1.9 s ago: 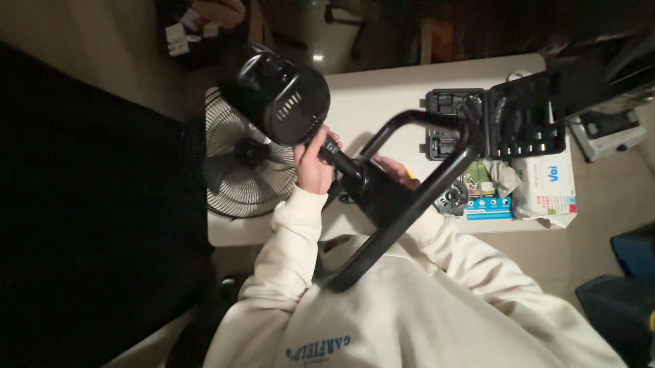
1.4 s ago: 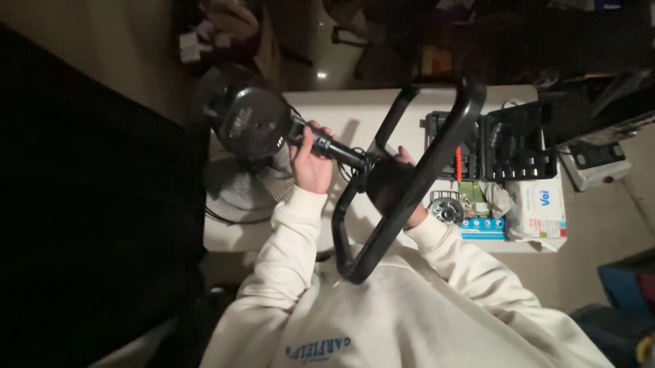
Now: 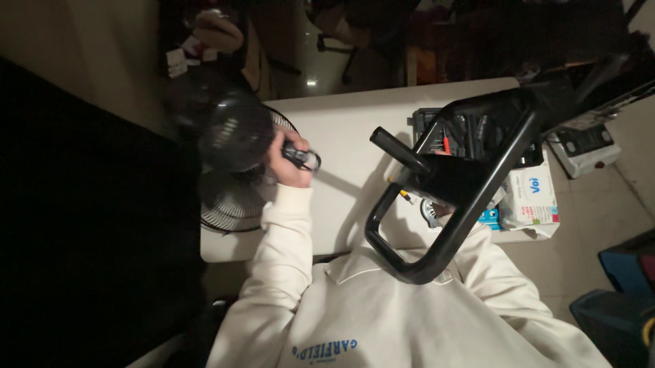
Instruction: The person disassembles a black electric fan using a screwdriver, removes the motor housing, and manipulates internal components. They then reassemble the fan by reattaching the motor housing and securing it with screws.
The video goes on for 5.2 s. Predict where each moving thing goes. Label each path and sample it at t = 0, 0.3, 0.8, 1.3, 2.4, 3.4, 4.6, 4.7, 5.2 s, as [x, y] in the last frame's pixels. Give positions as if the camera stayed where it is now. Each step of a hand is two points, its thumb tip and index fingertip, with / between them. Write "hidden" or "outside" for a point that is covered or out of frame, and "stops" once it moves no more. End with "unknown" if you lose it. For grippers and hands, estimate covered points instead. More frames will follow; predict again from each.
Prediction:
black fan motor housing with neck and cord: [223, 121] [272, 125] [356, 125] [365, 150] [370, 157] [370, 157] [377, 156] [378, 157] [368, 155]
black rectangular fan base stand: [452, 181] [457, 181] [487, 178] [495, 178] [268, 172] [252, 174] [251, 163] [250, 164] [244, 162]
left hand: [279, 134]/[282, 132] [312, 144]/[320, 147] [350, 162]/[340, 154] [357, 175]/[346, 165] [265, 217]/[236, 202] [247, 204]/[212, 195] [291, 192]/[281, 176] [302, 195]/[296, 179] [363, 187]/[344, 177]
right hand: [454, 158]/[443, 142] [461, 159]/[449, 144] [482, 167]/[469, 152] [498, 175]/[484, 159] [347, 152]/[334, 148] [309, 178]/[309, 153] [360, 188]/[358, 180] [366, 187]/[365, 179] [409, 199]/[411, 199]

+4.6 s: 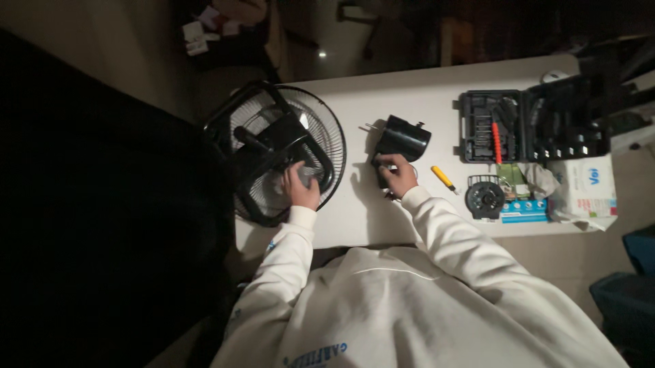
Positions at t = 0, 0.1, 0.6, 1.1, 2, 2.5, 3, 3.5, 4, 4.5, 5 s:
black fan motor housing with neck and cord: [404, 140] [405, 142] [394, 138] [384, 127] [427, 148] [449, 116] [454, 118] [452, 127] [442, 128] [446, 127] [461, 132]
left hand: [313, 179]/[302, 162] [324, 182]/[318, 165] [388, 171]/[368, 161] [376, 158]/[367, 150] [396, 184]/[413, 192] [414, 165]/[420, 171] [408, 157]/[431, 168] [428, 206]/[434, 189] [422, 209]/[434, 201] [432, 209]/[443, 184] [447, 214]/[448, 193]
right hand: [385, 174]/[383, 164] [392, 172]/[391, 164] [438, 184]/[439, 184] [440, 209]/[437, 205] [406, 177]/[403, 143] [456, 151]/[423, 138] [461, 146]/[444, 123] [461, 155]/[442, 125] [453, 157]/[430, 137] [462, 149]/[426, 153] [474, 163]/[446, 130]

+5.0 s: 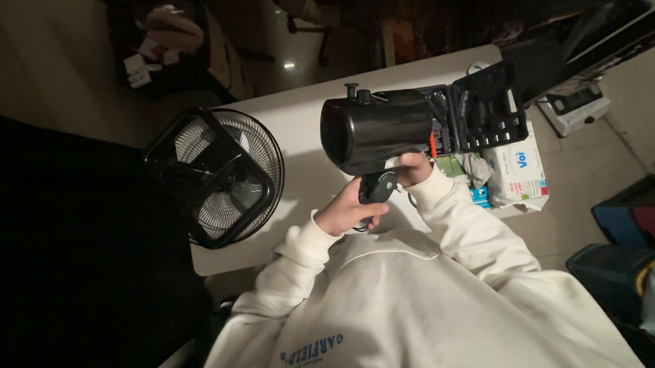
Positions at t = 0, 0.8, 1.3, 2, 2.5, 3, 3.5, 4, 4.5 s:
black fan motor housing with neck and cord: [376, 131] [386, 142] [386, 135] [363, 124] [351, 126] [352, 129] [358, 132] [367, 129] [377, 132]
left hand: [386, 209]/[386, 188] [382, 221]/[387, 207] [390, 215]/[389, 195] [378, 207]/[384, 178] [364, 208]/[374, 183] [368, 209]/[374, 182] [366, 214]/[376, 191] [382, 205]/[378, 177] [387, 214]/[393, 186]
right hand: [403, 158]/[376, 130] [420, 173]/[388, 124] [415, 167]/[379, 135] [376, 156]/[390, 108] [376, 157]/[379, 112] [377, 160]/[369, 124] [382, 168]/[362, 128] [385, 158]/[375, 128] [410, 149]/[380, 128]

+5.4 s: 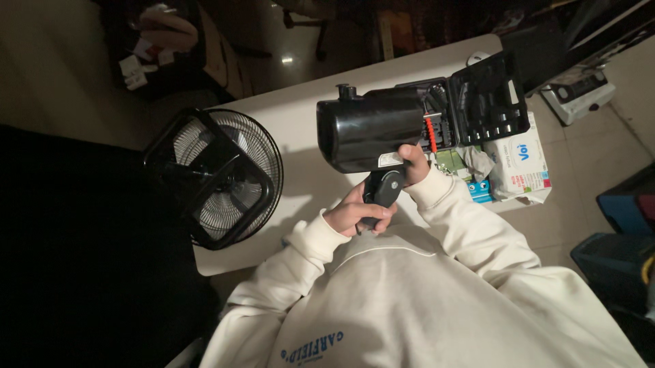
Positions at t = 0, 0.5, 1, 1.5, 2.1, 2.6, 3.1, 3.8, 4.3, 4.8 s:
black fan motor housing with neck and cord: [369, 130] [377, 126] [372, 122] [393, 115] [387, 117] [369, 124] [366, 132] [372, 122] [374, 132] [376, 133]
left hand: [385, 212]/[394, 191] [378, 212]/[387, 181] [376, 194]/[372, 164] [398, 195]/[368, 141] [314, 134]/[369, 129] [323, 128]/[359, 118] [318, 129]/[357, 120] [324, 123]/[360, 113] [343, 161]/[351, 127] [364, 168]/[360, 122]
right hand: [403, 149]/[377, 131] [399, 153]/[388, 122] [380, 173]/[372, 144] [376, 178]/[365, 150] [382, 192]/[367, 184] [371, 196]/[357, 186] [364, 198]/[356, 189] [374, 189]/[361, 180] [384, 197]/[357, 180] [367, 193]/[358, 179]

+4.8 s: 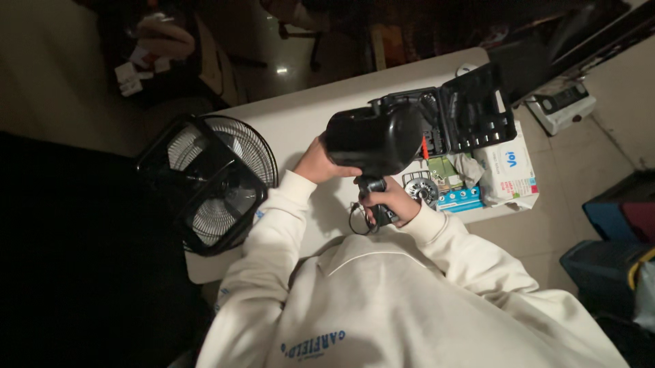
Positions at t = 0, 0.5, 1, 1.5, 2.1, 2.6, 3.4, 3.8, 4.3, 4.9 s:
black fan motor housing with neck and cord: [374, 140] [361, 142] [356, 139] [351, 138] [349, 143] [351, 150] [353, 151] [353, 146] [346, 148] [351, 150]
left hand: [362, 175]/[358, 130] [350, 175]/[349, 138] [338, 175]/[343, 140] [324, 179]/[338, 127] [331, 180]/[336, 145] [348, 189]/[344, 136] [347, 189]/[343, 135] [337, 194]/[338, 137] [336, 191]/[336, 136] [342, 183]/[336, 142]
right hand: [365, 199]/[356, 185] [371, 205]/[353, 193] [378, 200]/[348, 195] [369, 202]/[340, 198] [361, 211]/[338, 201] [366, 217]/[343, 201] [368, 220]/[342, 204] [377, 213]/[343, 206] [366, 211]/[340, 203] [364, 212]/[340, 203]

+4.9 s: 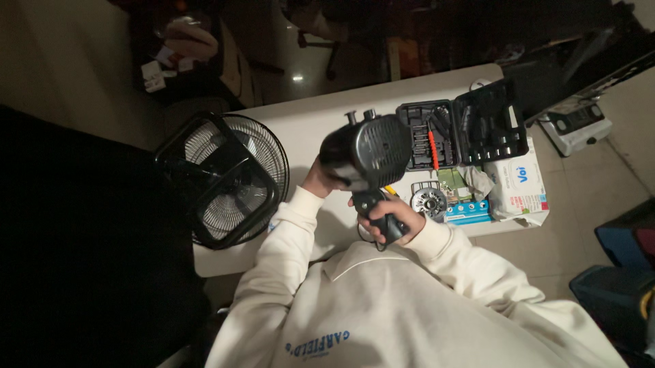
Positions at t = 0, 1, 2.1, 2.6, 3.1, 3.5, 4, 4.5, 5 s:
black fan motor housing with neck and cord: [365, 152] [346, 151] [345, 160] [342, 173] [327, 187] [317, 189] [370, 213] [406, 234] [407, 243]
left hand: [353, 185]/[350, 144] [317, 173]/[336, 152] [301, 179]/[315, 121] [289, 189]/[311, 122] [291, 178]/[310, 127] [274, 189]/[297, 132] [316, 241]/[326, 163] [369, 272]/[368, 197] [369, 276]/[379, 208]
right hand: [375, 213]/[352, 204] [376, 186]/[395, 155] [368, 217]/[393, 179] [366, 222]/[395, 191] [363, 235]/[370, 208] [357, 237]/[360, 206] [352, 229]/[348, 204] [368, 229]/[367, 201] [367, 232]/[368, 203]

